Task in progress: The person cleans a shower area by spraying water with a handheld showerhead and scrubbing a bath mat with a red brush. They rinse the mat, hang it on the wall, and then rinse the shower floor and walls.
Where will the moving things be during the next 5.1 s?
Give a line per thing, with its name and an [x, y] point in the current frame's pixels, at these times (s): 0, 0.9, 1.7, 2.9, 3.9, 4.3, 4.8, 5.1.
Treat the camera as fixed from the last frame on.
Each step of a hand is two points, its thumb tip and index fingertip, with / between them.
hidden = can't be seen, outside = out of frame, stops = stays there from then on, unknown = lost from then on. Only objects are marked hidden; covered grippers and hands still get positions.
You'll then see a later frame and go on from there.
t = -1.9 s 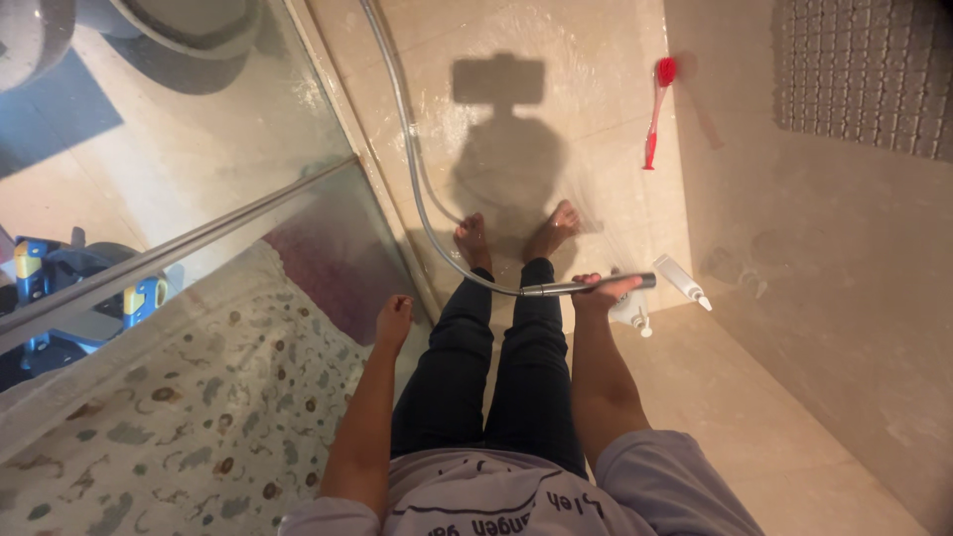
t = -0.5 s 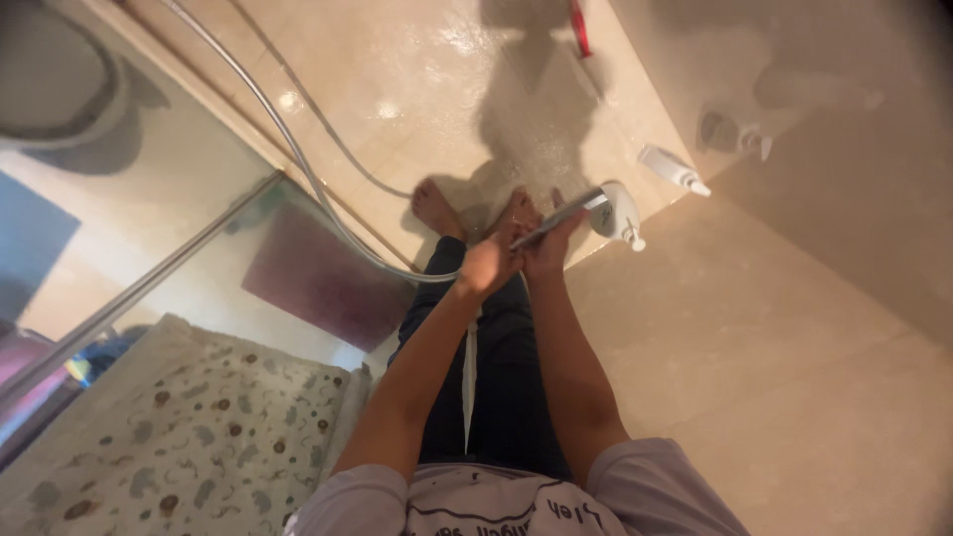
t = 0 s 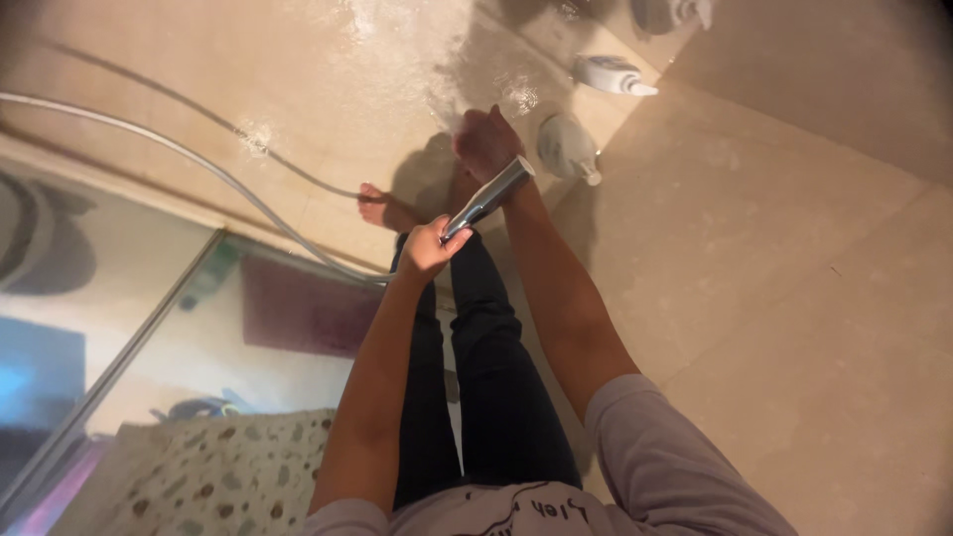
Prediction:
chrome handheld showerhead: [488, 198] [535, 192] [536, 195] [603, 205] [355, 134] [178, 89] [15, 94] outside
slim white pump bottle: [612, 74] [616, 111] [645, 55] [645, 55] [645, 55] [645, 55] hidden hidden
wide white pump bottle: [567, 147] [567, 147] [584, 178] [627, 86] [627, 86] [627, 86] hidden hidden
left hand: [469, 232]/[453, 234] [516, 217]/[503, 214] [517, 218]/[502, 215] [582, 228]/[561, 234] [359, 186]/[363, 182] [212, 149]/[214, 150] [68, 140]/[82, 154] [7, 115]/[34, 126]
right hand: [498, 110]/[473, 119] [638, 130]/[644, 124] [600, 205]/[608, 188] [596, 173]/[571, 172] [352, 29]/[323, 36] outside outside outside

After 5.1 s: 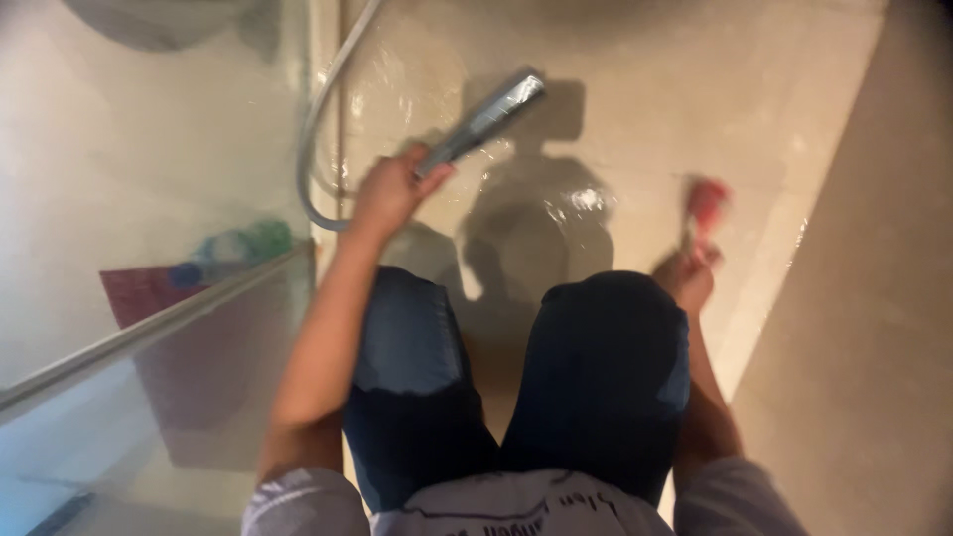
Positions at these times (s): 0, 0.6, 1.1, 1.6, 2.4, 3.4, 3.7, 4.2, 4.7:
chrome handheld showerhead: [481, 124] [489, 113] [427, 155] [372, 125] [367, 96] [400, 119] [396, 111] [497, 130] [695, 184]
red scrub brush: [700, 231] [531, 78] [524, 65] [522, 47] [503, 174] [624, 73] [760, 12] [747, 89] [659, 202]
left hand: [451, 170]/[429, 169] [469, 161]/[451, 171] [411, 203]/[402, 214] [378, 193]/[369, 199] [369, 165]/[361, 165] [392, 184]/[387, 186] [395, 183]/[390, 189] [471, 194]/[454, 193] [626, 236]/[611, 227]
right hand: [660, 264]/[669, 249] [538, 111]/[528, 91] [496, 93]/[488, 69] [520, 78]/[506, 53] [514, 178]/[500, 163] [610, 107]/[604, 91] [758, 42]/outside [739, 119]/[754, 96] [625, 254]/[635, 243]

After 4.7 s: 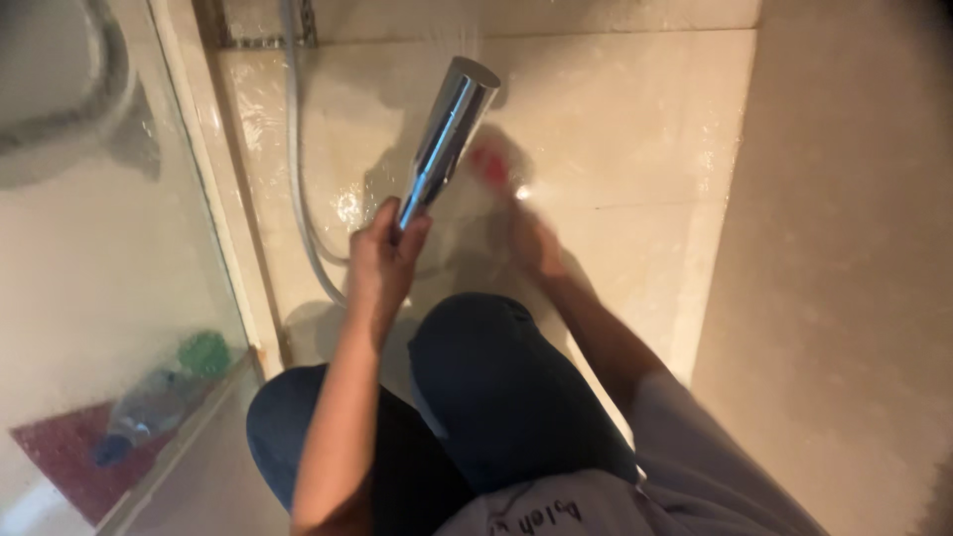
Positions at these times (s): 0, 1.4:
chrome handheld showerhead: [447, 143] [534, 218]
left hand: [425, 219]/[412, 220] [508, 268]/[489, 267]
right hand: [511, 245]/[515, 232] [536, 193]/[533, 181]

